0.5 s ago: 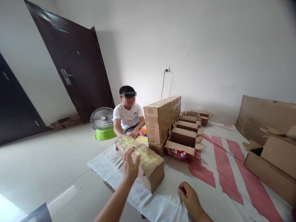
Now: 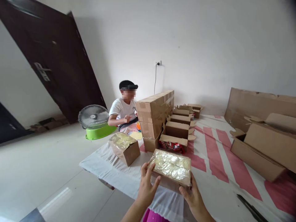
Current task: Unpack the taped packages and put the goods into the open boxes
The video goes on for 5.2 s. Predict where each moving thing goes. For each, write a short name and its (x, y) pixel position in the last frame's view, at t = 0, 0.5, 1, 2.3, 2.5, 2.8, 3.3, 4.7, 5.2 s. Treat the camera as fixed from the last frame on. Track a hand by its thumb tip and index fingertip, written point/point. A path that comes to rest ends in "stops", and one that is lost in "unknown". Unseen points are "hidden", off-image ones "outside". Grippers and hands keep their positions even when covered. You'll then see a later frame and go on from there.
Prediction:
taped cardboard box: (171, 170) (188, 180) (188, 179) (188, 180) (187, 180) (188, 180) (186, 180) (190, 183) (191, 184)
green utility knife: (252, 208) (255, 213) (204, 172) (218, 178) (203, 172) (210, 176) (232, 180) (230, 212) (230, 212)
left hand: (157, 174)/(154, 163) (174, 183)/(178, 176) (174, 184)/(177, 178) (175, 183)/(179, 178) (175, 184)/(178, 178) (175, 184)/(178, 179) (175, 183)/(178, 178) (174, 201)/(178, 190) (180, 203)/(179, 187)
right hand: (183, 185)/(187, 169) (261, 219)/(261, 214) (211, 180)/(207, 168) (239, 186)/(216, 175) (217, 178)/(199, 172) (225, 182)/(208, 176) (242, 188)/(231, 173) (176, 201)/(179, 179) (189, 189)/(194, 176)

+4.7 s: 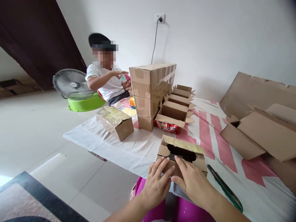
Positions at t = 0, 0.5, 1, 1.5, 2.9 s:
left hand: (168, 176)/(174, 168) (174, 178)/(175, 164) (173, 177)/(175, 165) (175, 182)/(177, 169) (160, 154)/(163, 151)
right hand: (171, 176)/(174, 158) (183, 167)/(188, 155) (201, 157)/(201, 152) (183, 166)/(188, 142) (191, 167)/(191, 151)

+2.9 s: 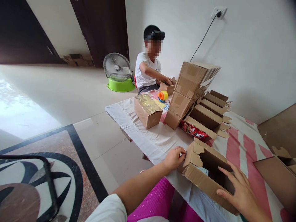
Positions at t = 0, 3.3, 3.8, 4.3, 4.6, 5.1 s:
taped cardboard box: (212, 175) hidden hidden (217, 167) (219, 175) (217, 179)
blue paper clip: (181, 154) hidden outside outside hidden hidden

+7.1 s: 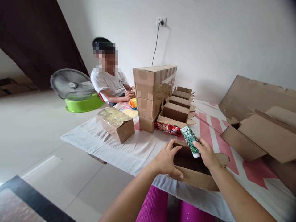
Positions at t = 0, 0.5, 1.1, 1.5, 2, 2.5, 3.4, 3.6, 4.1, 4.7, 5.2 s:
taped cardboard box: (194, 165) (194, 166) (163, 137) (163, 139) (163, 138) (163, 138) (163, 138) (163, 138) (165, 137) stops
green and white tube: (191, 141) (198, 159) (206, 180) (203, 181) (227, 169) (218, 116) (160, 166) (158, 165) (152, 157) (159, 155) (159, 156)
left hand: (183, 180)/(182, 147) (177, 181)/(177, 161) (153, 147)/(154, 139) (167, 158)/(173, 150) (216, 175)/(212, 150) (217, 112)/(212, 109) (151, 173)/(153, 158) (151, 172)/(150, 158) (144, 159)/(146, 146) (153, 156)/(151, 149) (162, 163)/(161, 160)

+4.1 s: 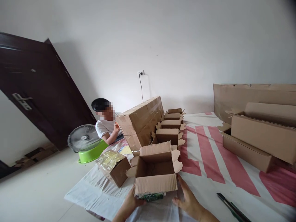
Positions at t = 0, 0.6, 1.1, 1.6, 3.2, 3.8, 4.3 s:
taped cardboard box: (156, 168) (157, 167) (157, 167) (159, 163) (159, 163) (165, 155) (168, 140)
green and white tube: (152, 197) (157, 191) (157, 192) (162, 187) hidden (165, 176) (169, 154)
left hand: (142, 202)/(144, 184) (150, 195)/(147, 186) (161, 202)/(160, 198) (160, 194)/(162, 191) unknown
right hand: (175, 198)/(176, 176) (179, 192)/(178, 183) (180, 193)/(178, 187) (180, 193)/(177, 187) (181, 189)/(181, 178) (181, 188)/(182, 175) (182, 189)/(180, 176)

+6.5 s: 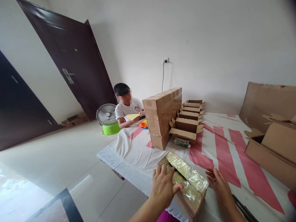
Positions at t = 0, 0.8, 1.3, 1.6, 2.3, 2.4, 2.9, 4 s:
taped cardboard box: (184, 184) (207, 191) (207, 193) (210, 198) (210, 196) stops
green utility knife: (244, 210) (244, 210) outside (273, 200) (230, 191) (235, 195) (243, 199) (283, 216)
left hand: (182, 183)/(175, 168) (182, 184)/(180, 176) (182, 187)/(180, 189) (181, 185)/(180, 189) (181, 183)/(181, 187) (182, 183)/(181, 187) (181, 182)/(181, 187) (185, 196)/(191, 196)
right hand: (215, 170)/(208, 169) (250, 211)/(243, 191) outside/(257, 221) (270, 208)/(280, 200) (257, 201)/(228, 189) (268, 206)/(237, 193) (275, 212)/(246, 197) outside/(277, 203)

